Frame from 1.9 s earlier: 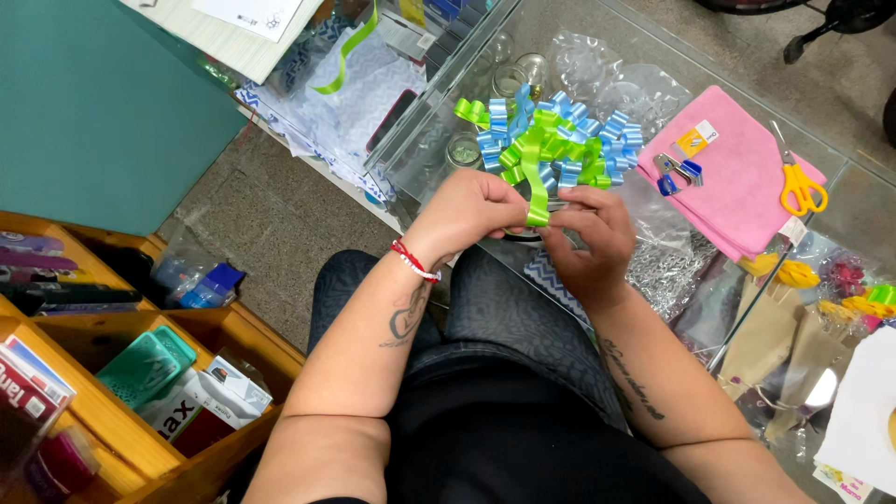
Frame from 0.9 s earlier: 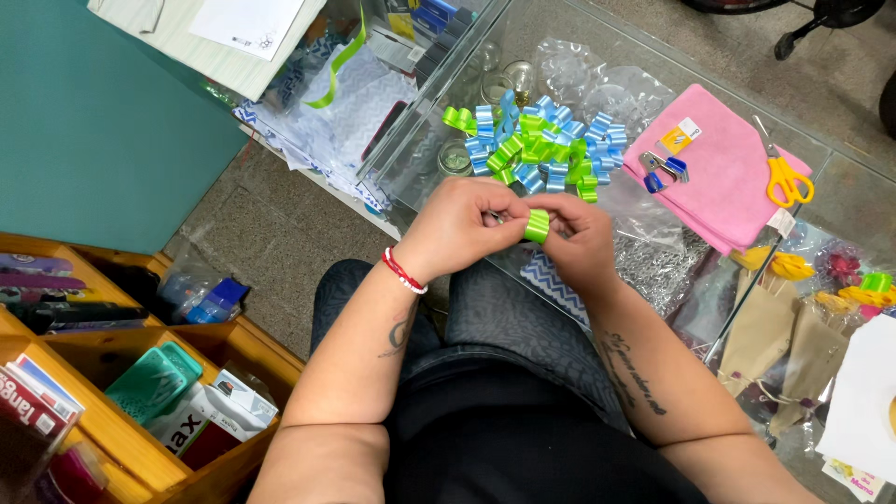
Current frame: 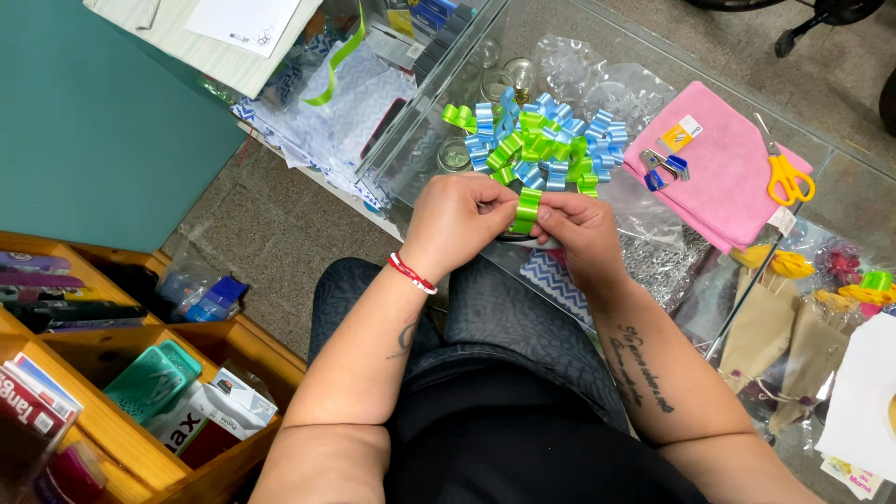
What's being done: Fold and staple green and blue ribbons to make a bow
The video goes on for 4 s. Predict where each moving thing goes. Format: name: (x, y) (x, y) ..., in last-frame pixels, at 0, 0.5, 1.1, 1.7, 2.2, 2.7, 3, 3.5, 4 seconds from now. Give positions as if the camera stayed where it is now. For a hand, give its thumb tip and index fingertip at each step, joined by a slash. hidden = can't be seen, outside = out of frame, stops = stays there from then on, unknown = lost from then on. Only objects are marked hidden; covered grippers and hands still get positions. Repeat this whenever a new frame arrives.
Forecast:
green ribbon strip: (526, 211) (520, 187) (526, 208) (523, 217) (518, 185) (529, 206) (529, 212) (535, 220) (530, 214)
left hand: (514, 206)/(516, 209) (510, 192)/(516, 190) (516, 208)/(519, 208) (514, 210)/(515, 211) (507, 189)/(510, 189) (518, 206)/(518, 207) (519, 212)/(518, 213) (521, 221)/(528, 219) (518, 214)/(520, 213)
right hand: (540, 209)/(532, 200) (549, 202)/(518, 210) (540, 210)/(531, 239) (540, 215)/(529, 242) (542, 205)/(509, 233) (537, 213)/(527, 234) (538, 218)/(529, 242) (543, 218)/(535, 248) (542, 209)/(536, 229)

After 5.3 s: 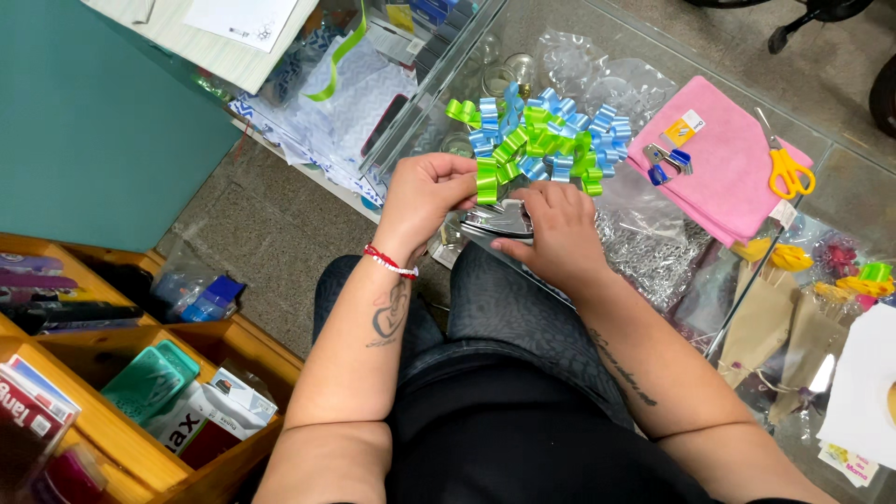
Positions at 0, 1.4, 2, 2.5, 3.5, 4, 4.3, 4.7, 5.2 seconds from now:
green ribbon strip: (486, 181) (477, 209) (468, 190) (483, 148) hidden hidden hidden hidden hidden
green ribbon strip: (343, 49) (343, 49) (343, 49) (343, 49) (392, 94) (420, 119) (504, 181) (504, 207) (457, 198)
black and chrome stapler: (501, 223) (515, 227) (513, 220) (512, 211) (485, 226) (464, 229) (446, 244) stops
left hand: (487, 178)/(488, 167) (465, 204)/(475, 196) (464, 188)/(468, 176) (479, 147)/(480, 139) (353, 119)/(349, 105) (415, 161)/(422, 155) (466, 219)/(470, 216) (494, 212)/(495, 180) (461, 203)/(463, 191)
right hand: (501, 246)/(515, 196) (512, 248)/(506, 211) (503, 240)/(510, 205) (497, 233)/(518, 200) (485, 245)/(502, 205) (482, 236)/(501, 184) (515, 205)/(509, 193) (497, 215)/(503, 216) (481, 214)/(496, 224)

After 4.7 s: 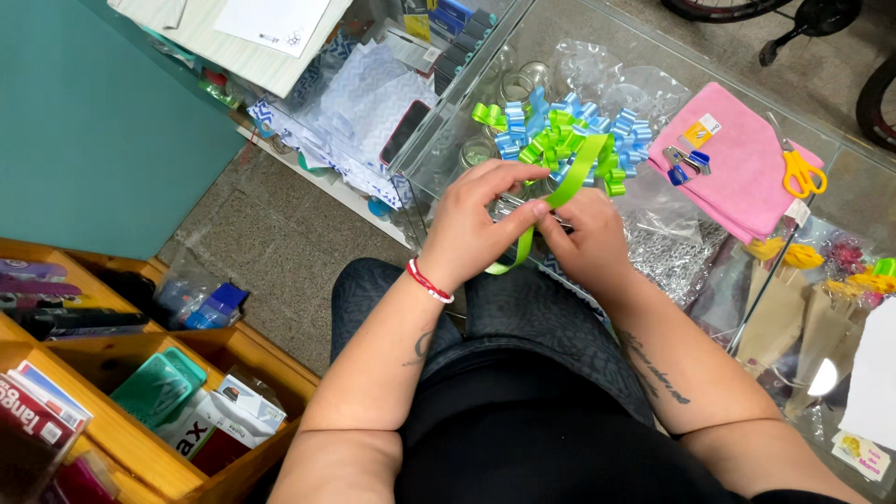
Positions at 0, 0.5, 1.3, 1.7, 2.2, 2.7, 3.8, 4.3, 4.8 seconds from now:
green ribbon strip: (557, 197) (522, 187) (575, 159) (575, 190) (550, 220) (510, 258) (534, 219) (542, 218) (540, 208)
left hand: (544, 203)/(546, 172) (513, 195)/(516, 182) (515, 225)/(511, 234) (514, 210)/(514, 220) (500, 210)/(506, 219) (508, 197)/(510, 195) (538, 205)/(536, 192) (526, 199)/(535, 224) (534, 232)/(534, 231)
right hand: (535, 210)/(540, 211) (524, 207)/(538, 217) (535, 196)/(533, 191) (527, 212)/(527, 203) (517, 217)/(518, 215) (522, 219)/(505, 222) (534, 201)/(546, 208) (542, 211)/(549, 218) (545, 212)/(541, 211)

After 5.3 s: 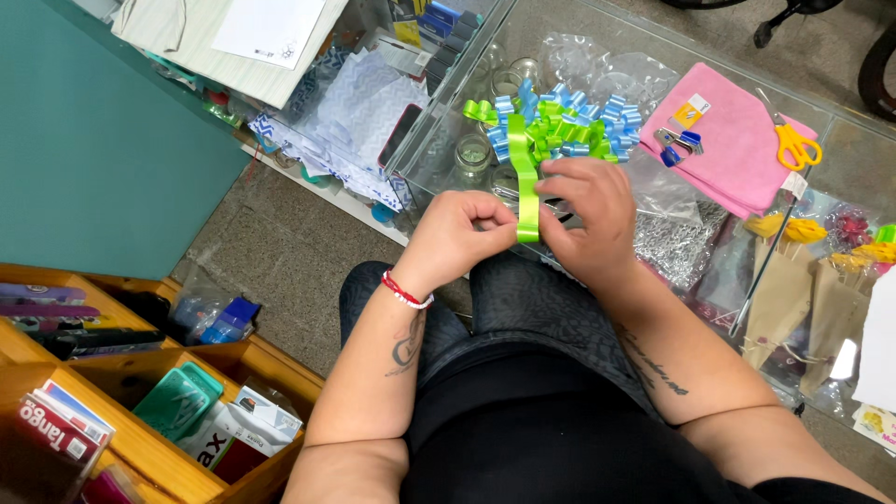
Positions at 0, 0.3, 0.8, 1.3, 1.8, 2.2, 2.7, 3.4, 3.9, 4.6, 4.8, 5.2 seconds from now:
green ribbon strip: (526, 196) (527, 220) (519, 217) (528, 224) (544, 220) (547, 216) (542, 207) (538, 213) (546, 196) (529, 185) (530, 189) (518, 158)
left hand: (520, 231)/(519, 233) (519, 222)/(520, 220) (503, 201)/(502, 201) (513, 208)/(516, 201) (522, 217)/(542, 193) (537, 221)/(547, 220) (540, 224)/(547, 224) (541, 211)/(539, 216) (539, 218)/(545, 214) (519, 206)/(518, 200) (513, 192)/(514, 182) (543, 221)/(547, 209)
right hand: (532, 196)/(537, 185) (527, 203)/(525, 198) (528, 200)/(519, 188) (533, 201)/(528, 192) (546, 188)/(541, 185) (552, 187)/(550, 186) (552, 183)/(551, 179) (544, 190)/(545, 181) (558, 175)/(555, 171) (546, 192)/(551, 162) (541, 199)/(529, 229) (537, 192)/(525, 195)

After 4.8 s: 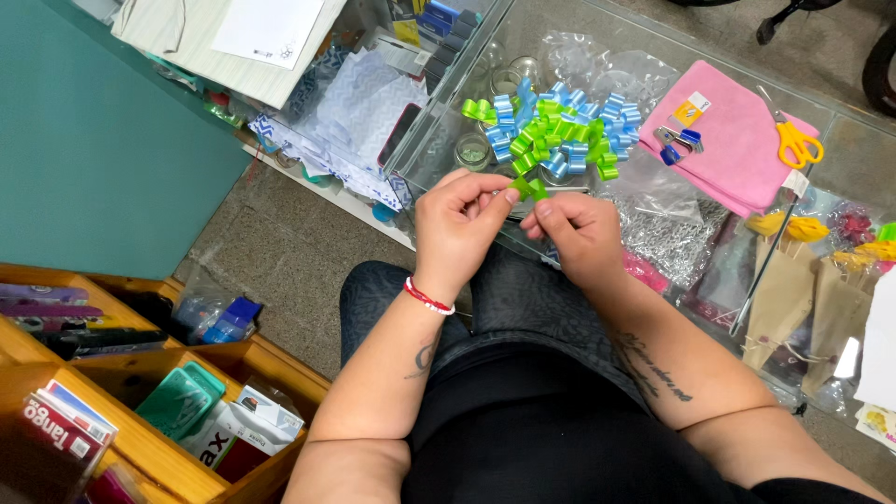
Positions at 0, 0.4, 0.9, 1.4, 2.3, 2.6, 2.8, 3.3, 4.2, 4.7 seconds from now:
green ribbon strip: (528, 189) (515, 158) (548, 157) (520, 260) (520, 205) (527, 209) (533, 198) (524, 193) (519, 208) (525, 207)
left hand: (511, 193)/(512, 183) (540, 222)/(544, 209) (534, 227)/(539, 227) (510, 206)/(518, 202) (512, 195)/(513, 188) (520, 193)/(522, 188) (512, 190)/(518, 218) (518, 218)/(523, 219) (504, 205)/(511, 204) (511, 211)/(516, 211)
right hand: (539, 199)/(528, 229) (536, 192)/(524, 195) (549, 183)/(546, 177) (522, 221)/(516, 227) (529, 201)/(541, 194) (529, 200)/(542, 198) (532, 202)/(546, 202) (528, 221)/(529, 221) (530, 209)/(525, 205) (536, 203)/(529, 198)

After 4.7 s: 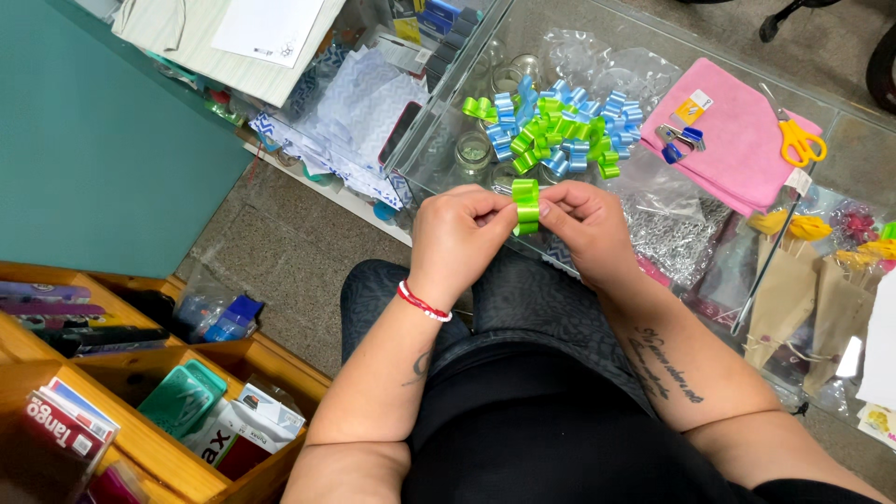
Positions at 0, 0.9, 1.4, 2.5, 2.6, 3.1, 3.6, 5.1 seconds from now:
green ribbon strip: (525, 206) (533, 210) (516, 192) (525, 213) (525, 215) (528, 218) (503, 198) (495, 213)
black and chrome stapler: (553, 196) (553, 196) (553, 196) (553, 196) (553, 196) (553, 196) (538, 204) (530, 226)
left hand: (511, 210)/(516, 210) (524, 219)/(524, 204) (507, 202)/(506, 193) (513, 213)/(515, 207) (514, 217)/(516, 212) (522, 224)/(525, 204) (499, 196)/(498, 189) (490, 213)/(491, 202)
right hand: (536, 202)/(529, 198) (541, 205)/(535, 199) (557, 193)/(544, 222) (543, 215)/(533, 208) (540, 217)/(531, 212) (536, 218)/(525, 218) (528, 212)/(531, 173) (524, 236)/(530, 219)

